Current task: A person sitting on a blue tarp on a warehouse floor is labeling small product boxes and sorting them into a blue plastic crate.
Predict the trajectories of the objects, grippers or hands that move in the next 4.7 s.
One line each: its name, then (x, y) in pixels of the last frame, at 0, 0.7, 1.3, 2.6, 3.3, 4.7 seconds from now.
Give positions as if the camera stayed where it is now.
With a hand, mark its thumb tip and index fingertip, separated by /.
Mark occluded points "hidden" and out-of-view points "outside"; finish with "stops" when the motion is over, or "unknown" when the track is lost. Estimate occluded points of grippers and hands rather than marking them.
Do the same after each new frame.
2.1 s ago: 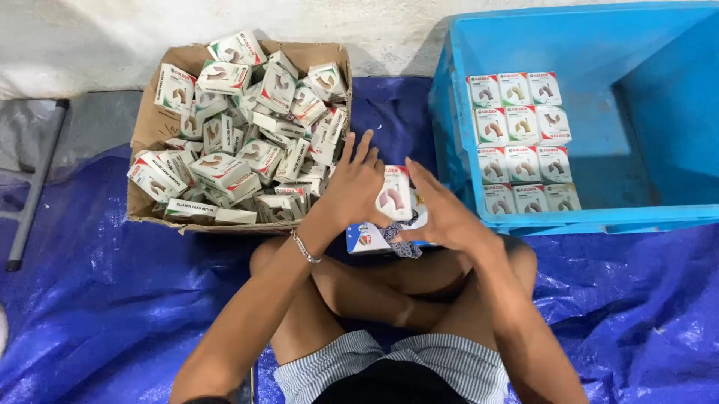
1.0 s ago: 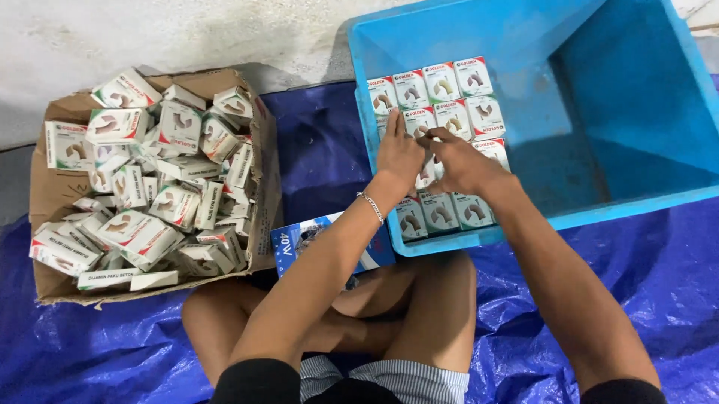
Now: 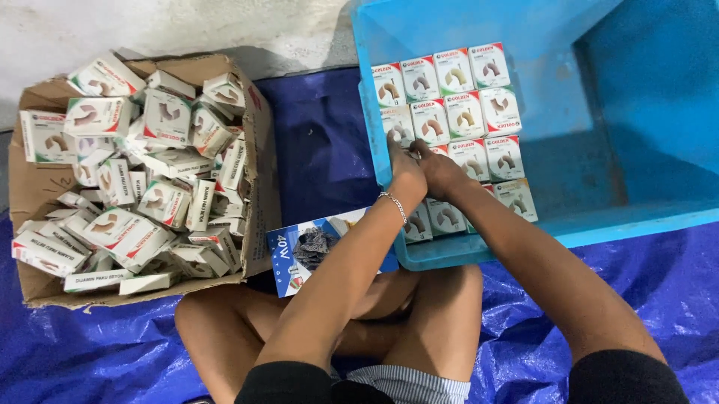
small white product box with red and green print: hidden hidden hidden (216, 214) (303, 244) (313, 267)
dark grey patterned cloth: (313, 246) (313, 246) (313, 246) (313, 246) (338, 274) (310, 251)
left hand: (416, 178)/(415, 165) (410, 183)/(409, 202) (254, 208)/(251, 213) (226, 247)/(224, 188) (288, 276)/(294, 215) (303, 289)/(296, 238)
right hand: (418, 185)/(411, 175) (426, 206)/(437, 204) (252, 236)/(257, 208) (209, 256)/(172, 172) (331, 277)/(322, 262) (310, 264)/(304, 257)

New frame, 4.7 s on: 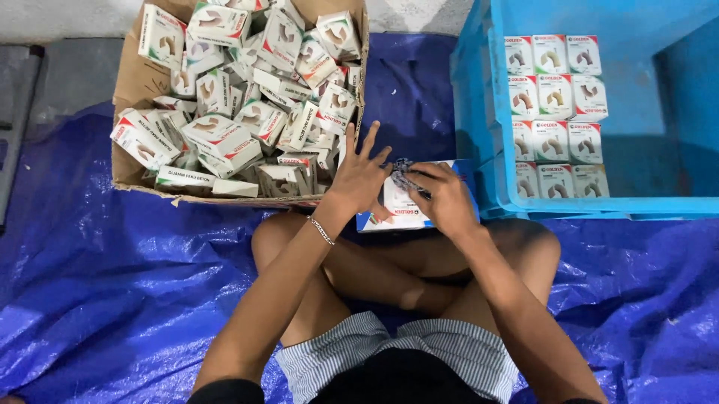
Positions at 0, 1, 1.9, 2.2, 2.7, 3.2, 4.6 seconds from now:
dark grey patterned cloth: (406, 180) (416, 193) (400, 196) (413, 194) (407, 212) (405, 188) (406, 201)
right hand: (408, 189)/(405, 180) (408, 204)/(413, 196) (394, 207)/(395, 196) (407, 193)/(413, 185) (392, 217)/(397, 212) (391, 188)/(395, 181) (385, 209)/(385, 205)

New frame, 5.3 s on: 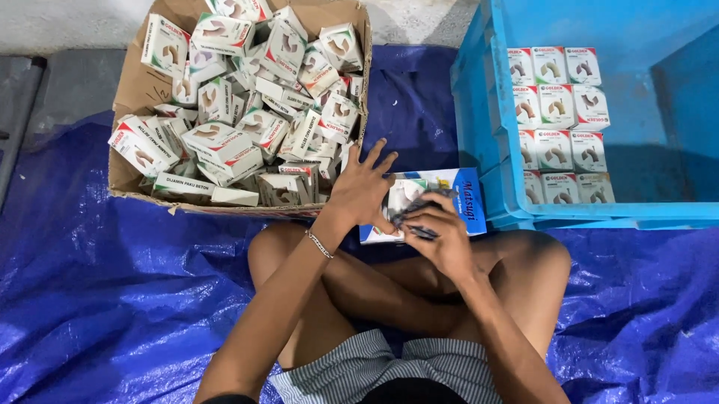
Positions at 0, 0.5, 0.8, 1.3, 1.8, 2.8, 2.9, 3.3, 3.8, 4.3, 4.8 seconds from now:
dark grey patterned cloth: (422, 213) (412, 208) (431, 198) (418, 223) (406, 202) (426, 201) (421, 194) (432, 220) (414, 223) (407, 199) (427, 191)
right hand: (399, 228)/(405, 225) (393, 218)/(395, 216) (418, 199)/(421, 195) (405, 225)/(404, 214) (399, 201)/(400, 196) (412, 196)/(414, 194) (405, 185)/(407, 183) (419, 217)/(420, 213) (399, 218)/(400, 217) (396, 195)/(394, 194) (416, 185)/(417, 180)

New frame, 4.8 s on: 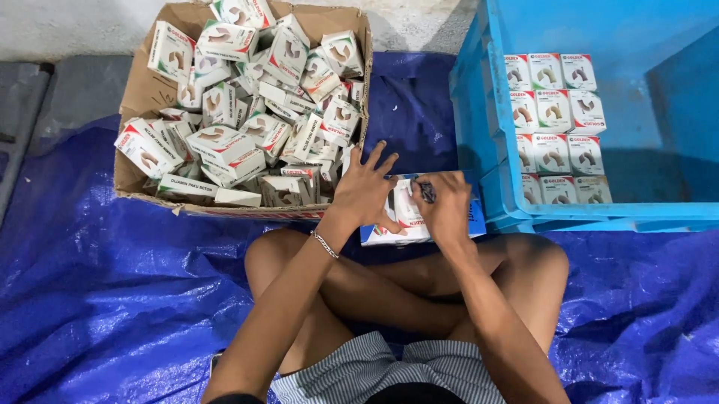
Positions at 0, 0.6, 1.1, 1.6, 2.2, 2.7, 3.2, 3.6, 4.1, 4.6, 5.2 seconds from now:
dark grey patterned cloth: (427, 192) (431, 199) (423, 224) (441, 176) (445, 226) (441, 191) (444, 212) (438, 199) (442, 191) (446, 228) (443, 218)
right hand: (417, 187)/(417, 182) (419, 192)/(421, 190) (407, 223)/(413, 215) (439, 164)/(444, 161) (434, 211)/(433, 211) (434, 176)/(433, 175) (434, 204)/(433, 195) (427, 195)/(432, 183) (433, 191)/(437, 168) (436, 228)/(445, 202) (430, 221)/(455, 191)

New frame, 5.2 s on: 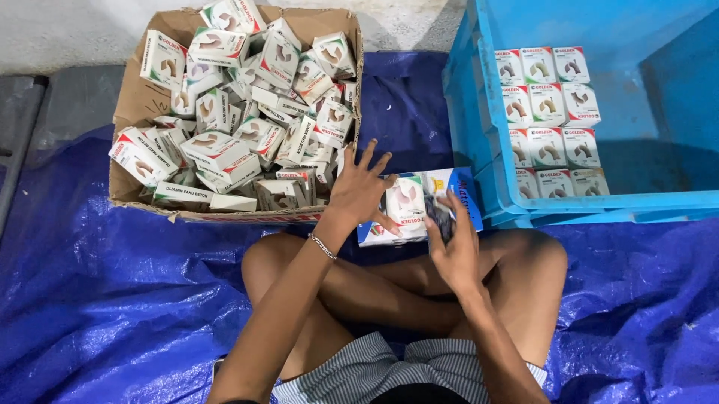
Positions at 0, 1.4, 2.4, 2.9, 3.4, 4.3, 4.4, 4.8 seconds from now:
dark grey patterned cloth: (439, 217) (438, 209) (446, 196) (445, 190) (440, 188) (436, 205) (433, 227) (433, 186)
left hand: (400, 235)/(394, 179) (398, 234)/(395, 179) (400, 214)/(398, 166) (402, 216)/(394, 164) (408, 216)/(391, 173) stops
right hand: (426, 220)/(451, 189) (424, 213)/(436, 187) (446, 185)/(455, 164) (446, 178)/(454, 157) (436, 181)/(443, 161) (428, 192)/(436, 178) (429, 210)/(436, 196) (428, 180)/(435, 165)

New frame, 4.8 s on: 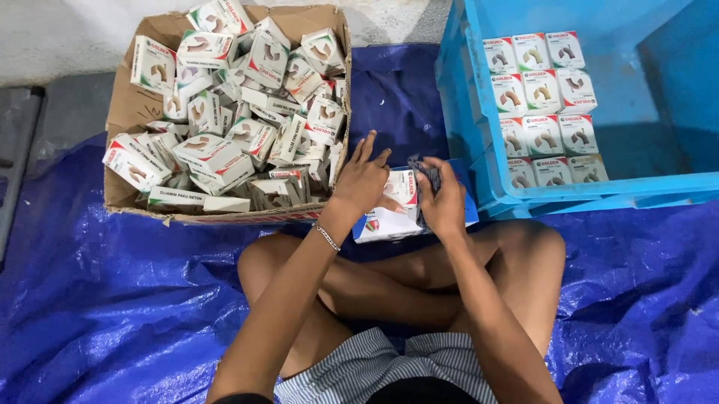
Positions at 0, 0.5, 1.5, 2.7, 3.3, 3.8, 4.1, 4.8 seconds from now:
dark grey patterned cloth: (426, 180) (423, 237) (427, 222) (430, 196) (425, 233) (424, 227) (427, 237) (426, 197)
left hand: (403, 211)/(386, 170) (407, 211)/(383, 172) (408, 228)/(388, 170) (403, 227)/(388, 171) (403, 226)/(386, 172) (407, 227)/(386, 171) (415, 225)/(373, 185) (394, 223)/(382, 184)
right hand: (420, 174)/(426, 158) (423, 224)/(427, 207) (422, 205)/(426, 191) (420, 185)/(427, 168) (423, 213)/(429, 191) (421, 211)/(422, 198) (431, 223)/(428, 207) (426, 183)/(423, 169)

